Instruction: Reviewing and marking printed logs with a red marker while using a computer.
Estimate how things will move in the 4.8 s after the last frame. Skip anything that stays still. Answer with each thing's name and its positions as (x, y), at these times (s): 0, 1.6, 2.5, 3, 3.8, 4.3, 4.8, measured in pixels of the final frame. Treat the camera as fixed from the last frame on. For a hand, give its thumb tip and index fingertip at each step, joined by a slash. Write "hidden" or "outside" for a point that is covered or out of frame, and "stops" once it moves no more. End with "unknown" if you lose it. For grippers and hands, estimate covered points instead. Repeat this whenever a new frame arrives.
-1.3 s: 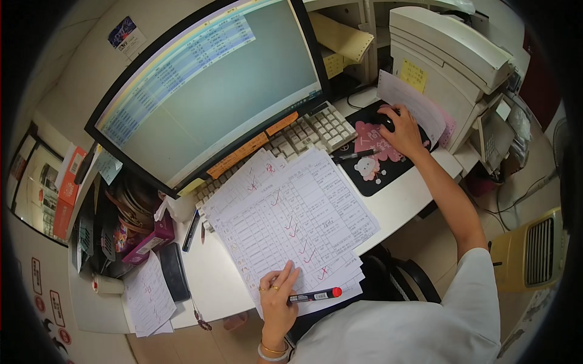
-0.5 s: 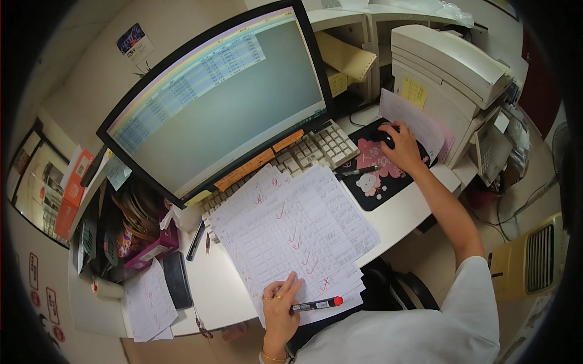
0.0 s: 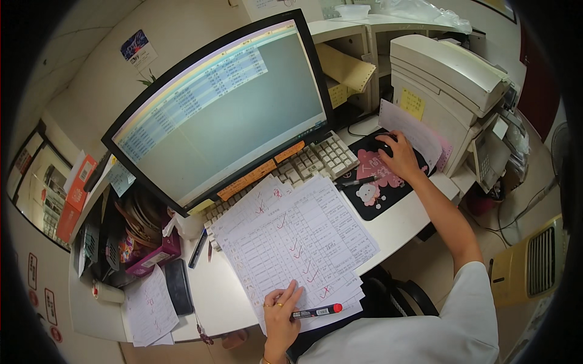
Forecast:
red marker with black barrel: (317, 312) (332, 310) (327, 315) (323, 335) (309, 193) (310, 202) (320, 216)
left hand: (288, 318)/(300, 290) (298, 313)/(303, 289) (291, 316)/(303, 290) (286, 316)/(295, 290) (280, 277)/(289, 255) (279, 273)/(289, 255) (279, 289)/(295, 269)
right hand: (379, 153)/(378, 139) (385, 150)/(381, 136) (383, 152)/(380, 136) (363, 214)/(353, 187) (282, 213)/(292, 214) (285, 220)/(293, 218) (292, 238)/(305, 236)

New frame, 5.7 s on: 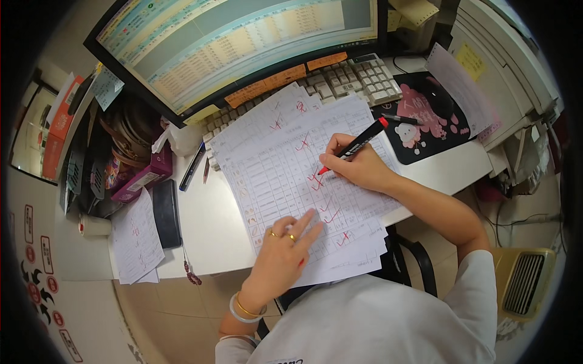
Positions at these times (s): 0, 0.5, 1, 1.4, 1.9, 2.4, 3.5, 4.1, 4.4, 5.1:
red marker with black barrel: (357, 143) (371, 175) (380, 168) (367, 187) (367, 228) (342, 289) (123, 254) (121, 247) (117, 236) (223, 224)
printed log sheet with red check marks: (307, 173) (307, 173) (307, 173) (307, 173) (307, 173) (307, 173) (187, 236) (144, 237) (142, 237) (138, 239)
left hand: (296, 252)/(319, 228) (303, 260)/(322, 232) (299, 258)/(320, 231) (301, 260)/(321, 232) (323, 255)/(314, 234) (313, 280)/(313, 268) (132, 264)/(134, 258) (122, 258)/(120, 258) (121, 257)/(112, 246) (213, 223)/(213, 216)
right hand: (318, 160)/(329, 162) (330, 193)/(334, 188) (340, 180)/(355, 183) (332, 200)/(349, 199) (330, 261)/(335, 240) (349, 276)/(328, 255) (377, 197)/(382, 185) (423, 99)/(422, 81) stops

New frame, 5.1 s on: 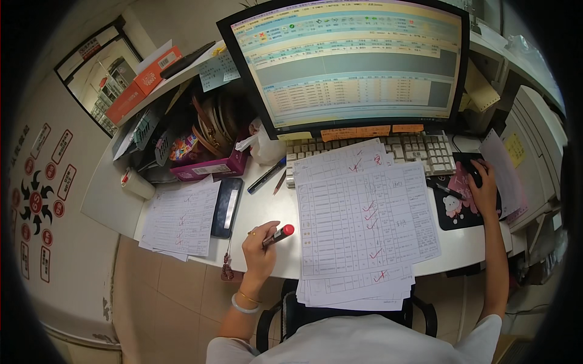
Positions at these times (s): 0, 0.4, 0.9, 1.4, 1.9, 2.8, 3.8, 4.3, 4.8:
red marker with black barrel: (278, 236) (277, 236) (275, 243) (294, 263) (306, 266) stops
left hand: (269, 232)/(272, 226) (270, 236)/(273, 230) (264, 237)/(271, 231) (290, 247)/(302, 236) (289, 256)/(308, 240) (295, 253)/(310, 239) (297, 252)/(309, 239) (292, 252)/(308, 239) (291, 253)/(308, 239)

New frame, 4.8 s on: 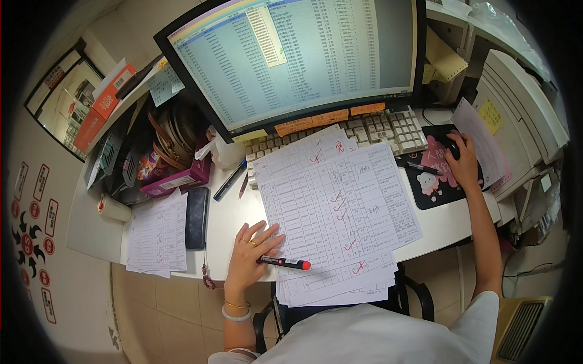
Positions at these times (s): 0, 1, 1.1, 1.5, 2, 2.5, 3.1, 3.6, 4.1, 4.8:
red marker with black barrel: (284, 262) (285, 263) (285, 263) (284, 263) (285, 263) (284, 262) (285, 263) (284, 264) (280, 258) (280, 203)
left hand: (267, 254)/(280, 237) (267, 253)/(281, 237) (266, 254)/(281, 238) (266, 254)/(281, 238) (264, 255)/(280, 237) (266, 253)/(281, 237) (267, 253)/(280, 237) (265, 253)/(279, 236) (261, 249)/(274, 230) (256, 213)/(268, 180)

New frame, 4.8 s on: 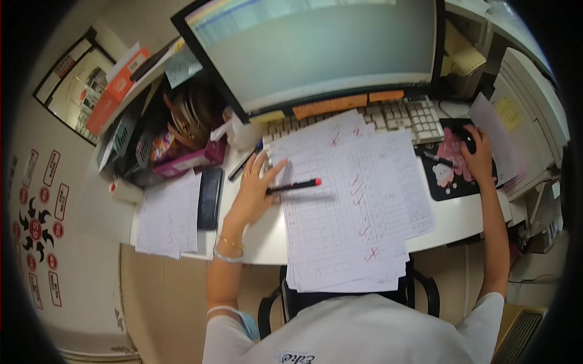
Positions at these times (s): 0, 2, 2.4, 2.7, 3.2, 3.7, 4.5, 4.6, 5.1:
red marker with black barrel: (294, 187) (286, 186) (285, 184) (286, 186) (288, 186) (288, 189) (282, 186) (282, 185) (272, 186)
left hand: (269, 196)/(284, 162) (268, 194)/(279, 162) (267, 193)/(277, 160) (265, 195)/(276, 162) (269, 194)/(278, 163) (269, 190)/(277, 164) (268, 184)/(273, 164) (265, 186)/(272, 164) (255, 191)/(268, 165)

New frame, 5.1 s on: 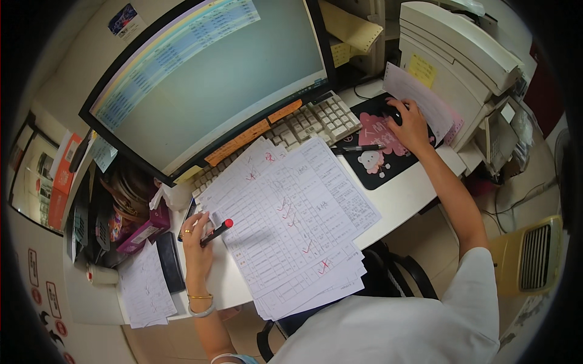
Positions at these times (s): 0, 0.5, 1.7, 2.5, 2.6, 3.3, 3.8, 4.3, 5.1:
red marker with black barrel: (217, 233) (215, 232) (219, 232) (239, 269) (261, 278) (318, 299) (337, 297) (365, 311) (377, 351)
left hand: (205, 242)/(205, 215) (206, 235)/(204, 215) (206, 237)/(206, 214) (225, 254)/(223, 238) (244, 264)/(243, 248) (295, 280)/(296, 264) (307, 281)/(310, 259) (332, 302)/(333, 274) (354, 334)/(374, 325)
right hand: (388, 120)/(388, 104) (387, 118)/(387, 102) (388, 119)/(387, 101) (390, 117)/(387, 101) (389, 117)/(387, 101) (388, 116)/(387, 100) (380, 148)/(373, 129) (334, 313)/(338, 309) (326, 317)/(323, 312)

